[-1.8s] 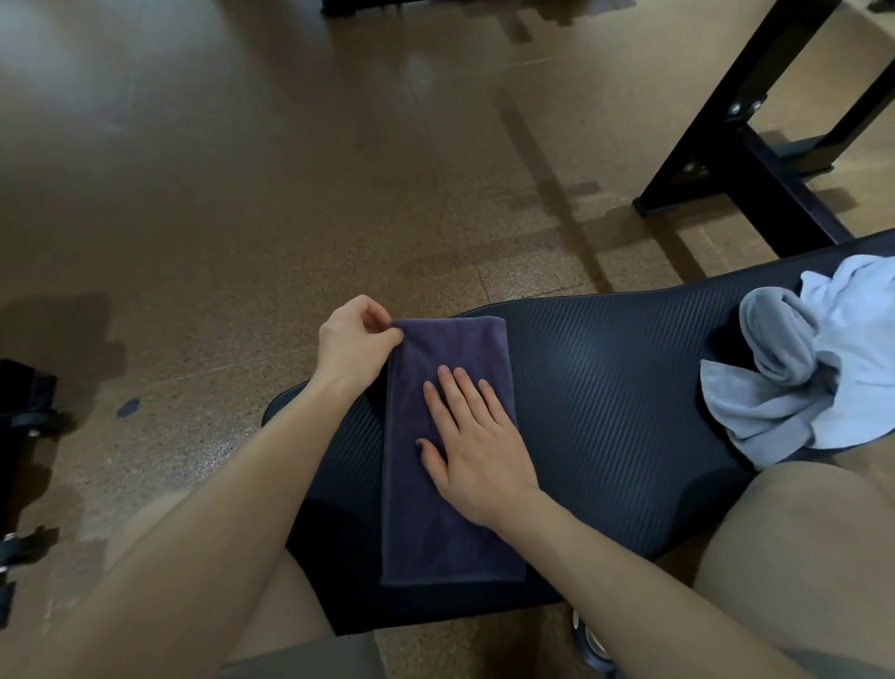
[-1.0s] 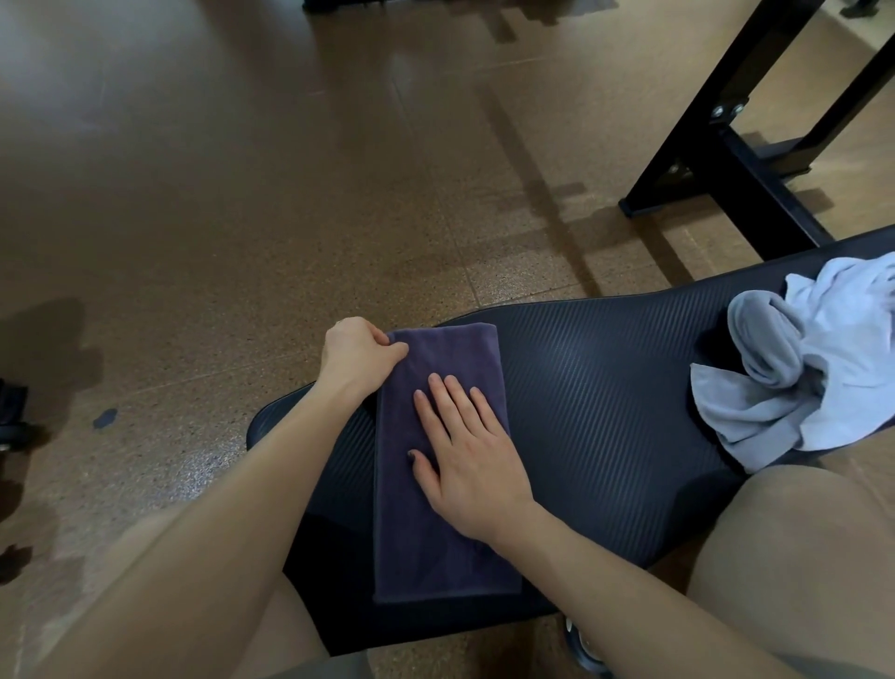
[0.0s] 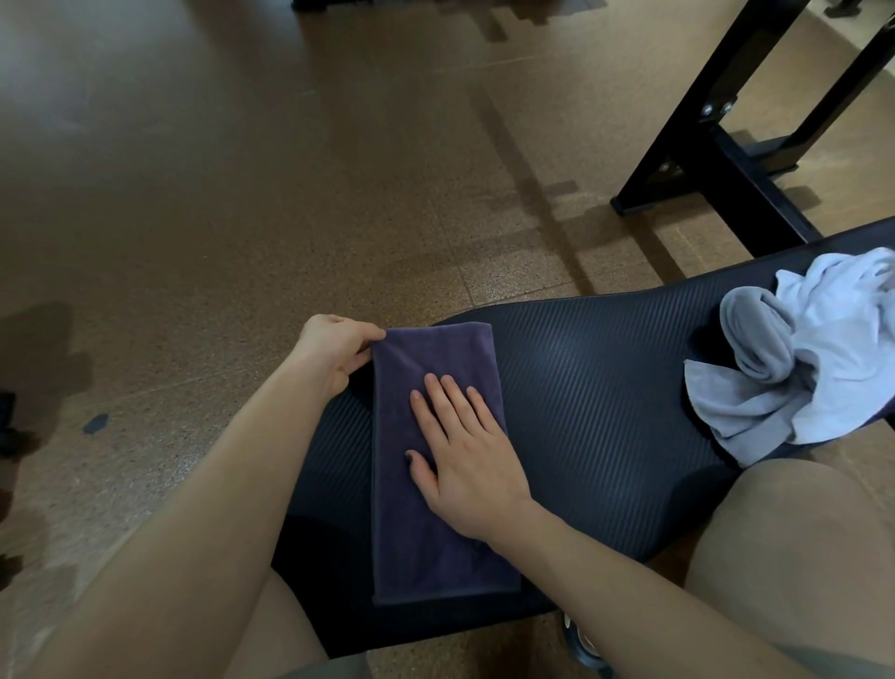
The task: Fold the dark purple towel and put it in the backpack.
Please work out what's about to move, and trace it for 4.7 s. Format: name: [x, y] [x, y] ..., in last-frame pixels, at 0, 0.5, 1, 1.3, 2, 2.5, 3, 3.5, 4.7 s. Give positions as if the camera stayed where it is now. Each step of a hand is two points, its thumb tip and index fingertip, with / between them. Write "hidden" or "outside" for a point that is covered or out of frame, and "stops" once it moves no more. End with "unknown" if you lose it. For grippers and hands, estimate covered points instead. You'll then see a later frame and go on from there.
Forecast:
dark purple towel: [439, 456] [439, 458] [440, 457] [441, 457] [441, 455] [444, 453] [444, 455] [444, 448] [449, 476]
left hand: [382, 335]/[373, 328] [377, 336]/[351, 318] [382, 350]/[394, 332] [382, 338]/[392, 335] [358, 347]/[364, 338] [427, 612]/[430, 554] [401, 566]/[416, 536] [417, 580]/[418, 539] [418, 581]/[409, 548]
right hand: [413, 448]/[421, 392] [413, 447]/[422, 391] [414, 446]/[422, 390] [415, 447]/[423, 391] [413, 448]/[421, 392] [483, 560]/[464, 511] [496, 600]/[475, 548] [488, 544]/[481, 538] [516, 546]/[511, 556]

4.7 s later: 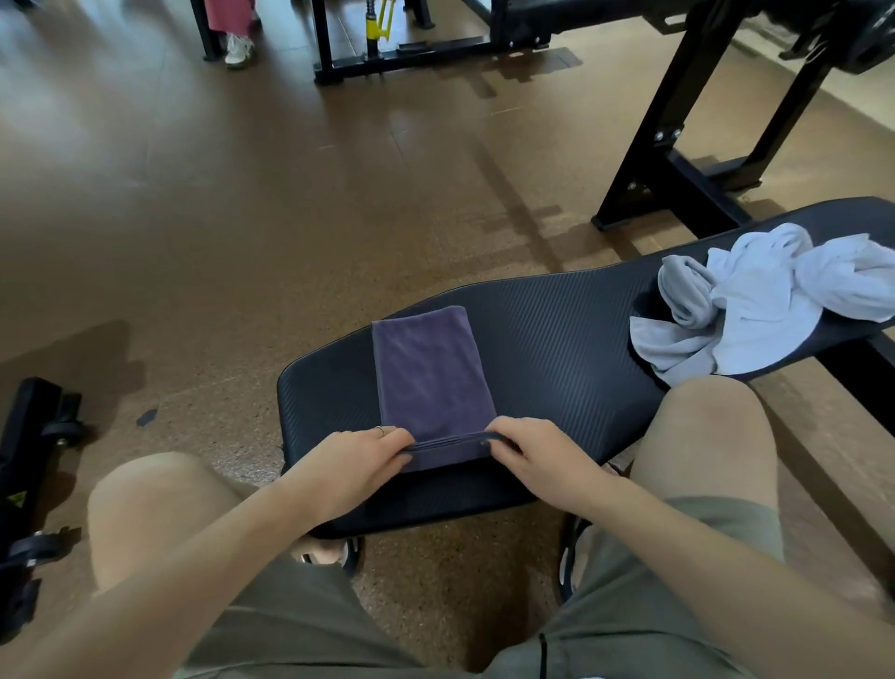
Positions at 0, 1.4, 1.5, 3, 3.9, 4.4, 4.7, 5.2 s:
dark purple towel: [434, 389] [431, 386] [431, 385] [431, 379] [427, 396] [441, 430] [442, 446] [785, 437]
left hand: [409, 455]/[405, 450] [407, 444]/[409, 429] [421, 460]/[409, 432] [405, 431]/[428, 394] [387, 391]/[386, 378] [405, 427]/[401, 413] [426, 469]/[420, 448] [767, 495]/[788, 452]
right hand: [487, 442]/[484, 453] [488, 426]/[475, 419] [479, 438]/[473, 427] [471, 378]/[476, 373] [465, 371]/[467, 364] [476, 407]/[471, 394] [481, 417]/[502, 401] [787, 417]/[781, 412]

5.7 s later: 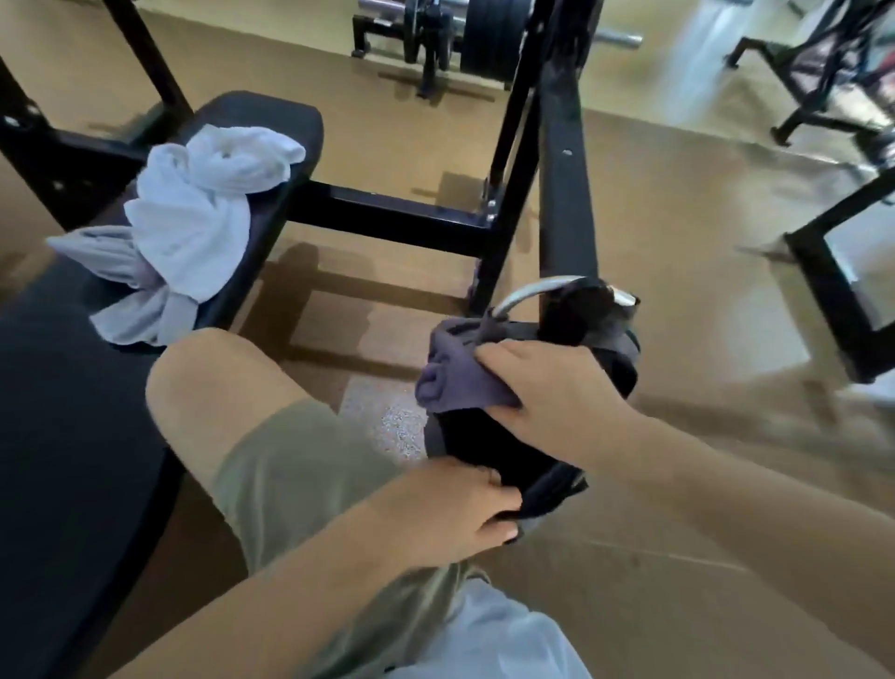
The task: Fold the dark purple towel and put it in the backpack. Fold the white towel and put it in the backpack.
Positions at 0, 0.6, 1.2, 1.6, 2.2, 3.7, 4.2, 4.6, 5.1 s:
dark purple towel: [464, 372] [470, 447] [472, 435] [482, 468] hidden hidden hidden hidden hidden
white towel: [189, 224] [189, 224] [189, 224] [189, 224] [189, 224] [38, 220] outside [5, 533] outside
left hand: [519, 517]/[499, 507] [491, 550]/[479, 560] [483, 454]/[465, 444] [444, 469]/[449, 449] [473, 453]/[472, 432] unknown
right hand: [489, 397]/[490, 370] [502, 460]/[491, 425] [495, 472]/[489, 443] [522, 478]/[504, 448] [503, 447]/[502, 415] outside outside outside outside

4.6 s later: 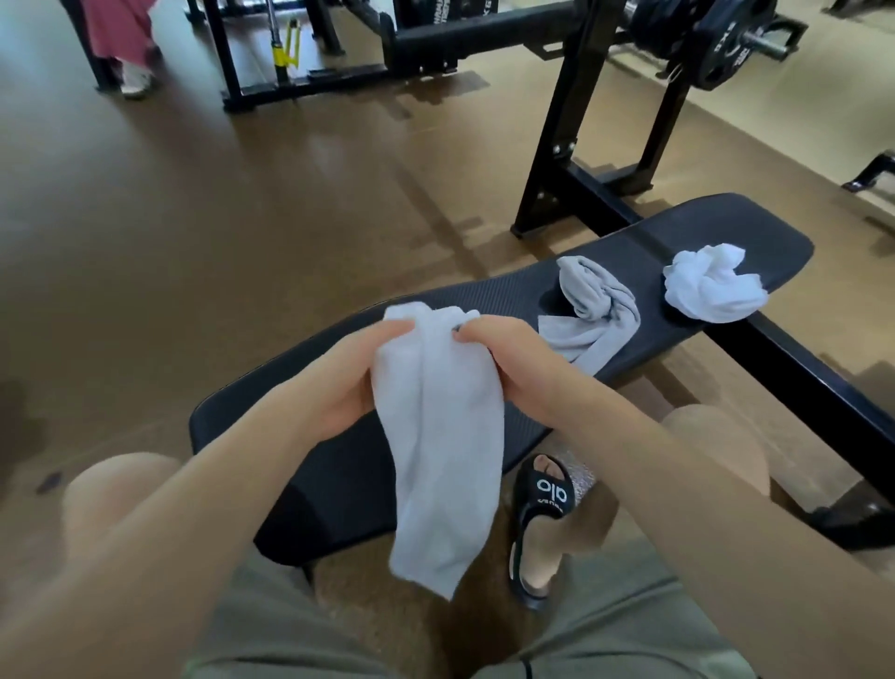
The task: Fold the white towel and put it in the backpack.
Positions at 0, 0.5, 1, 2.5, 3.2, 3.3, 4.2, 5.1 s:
white towel: [441, 427] [412, 433] [423, 422] [388, 377] [389, 381] [394, 413] [402, 418] [393, 399]
left hand: [416, 321]/[442, 335] [399, 326]/[406, 337] [366, 318]/[382, 325] [259, 290]/[282, 276] [300, 459]/[309, 462] [306, 501]/[315, 506] [316, 349]/[285, 323] [286, 344]/[301, 339]
right hand: [452, 337]/[441, 345] [435, 344]/[430, 376] [489, 364]/[509, 375] [492, 269]/[497, 252] [507, 393]/[505, 393] [508, 434]/[508, 430] [462, 336]/[477, 309] [468, 315]/[473, 310]

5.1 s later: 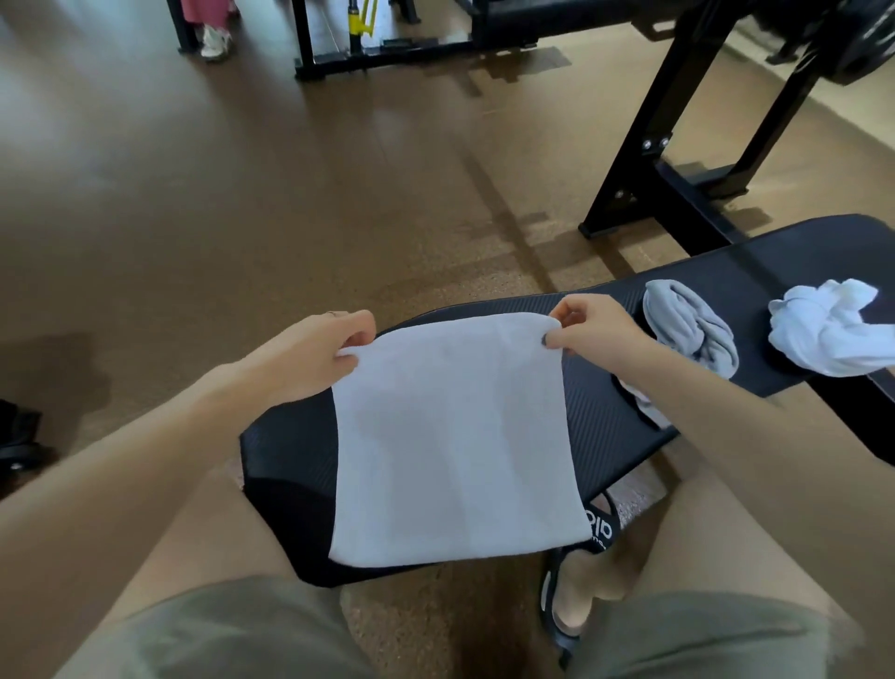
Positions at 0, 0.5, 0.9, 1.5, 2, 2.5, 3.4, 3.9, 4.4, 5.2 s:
white towel: [454, 441] [455, 468] [451, 481] [452, 476] [464, 448] [463, 453] [447, 389] [447, 362] [435, 350] [435, 321]
left hand: [342, 356]/[359, 353] [321, 381]/[323, 387] [323, 384]/[312, 397] [310, 392]/[301, 398] [309, 381]/[296, 389] [312, 385]/[289, 389] [274, 302]/[266, 306] [263, 276]/[259, 281] [260, 280]/[267, 274] [244, 235]/[269, 237]
right hand: [542, 343]/[548, 337] [586, 373]/[596, 377] [576, 368]/[588, 385] [581, 370]/[605, 378] [586, 331]/[624, 339] [620, 364]/[569, 357] [611, 301]/[615, 305] [616, 278]/[620, 285] [614, 263]/[630, 270] [606, 245]/[608, 239]

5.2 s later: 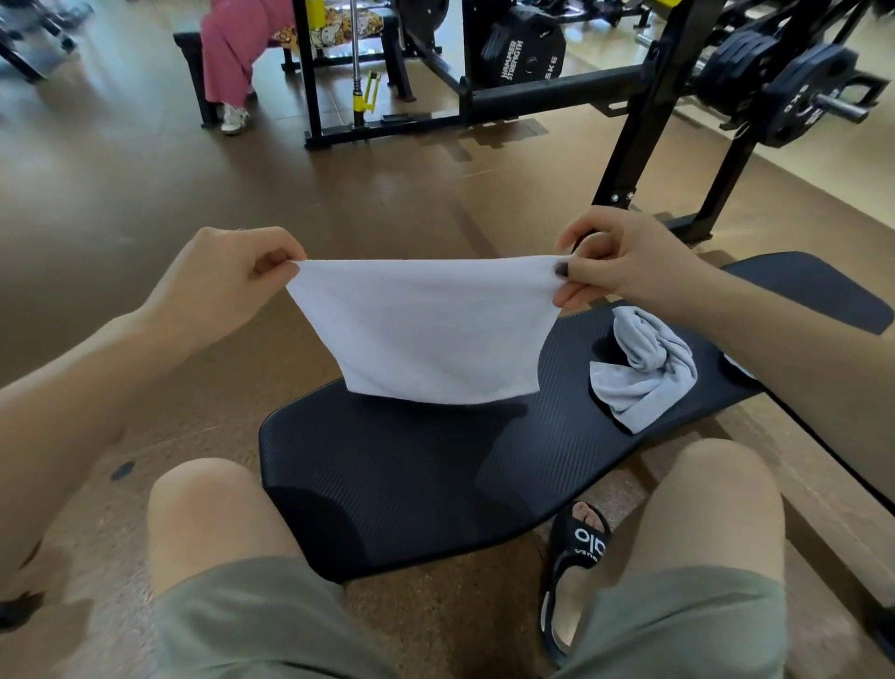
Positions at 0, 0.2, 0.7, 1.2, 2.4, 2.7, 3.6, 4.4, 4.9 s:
white towel: [434, 328] [427, 315] [441, 314] [442, 318] [456, 423] [453, 425] stops
left hand: [289, 265]/[307, 266] [284, 240]/[302, 239] [312, 230]/[328, 231] [344, 364]/[350, 362] [459, 453]/[445, 404] [420, 446]/[405, 409] [571, 497]/[550, 458] [570, 482]/[559, 458] [557, 496]/[570, 459]
right hand: [560, 267]/[561, 263] [566, 255]/[565, 264] [564, 230]/[564, 238] [574, 327]/[574, 328] [473, 448]/[472, 402] [501, 440]/[509, 405] [514, 335]/[512, 332] [507, 338]/[514, 335] [518, 335]/[523, 335]

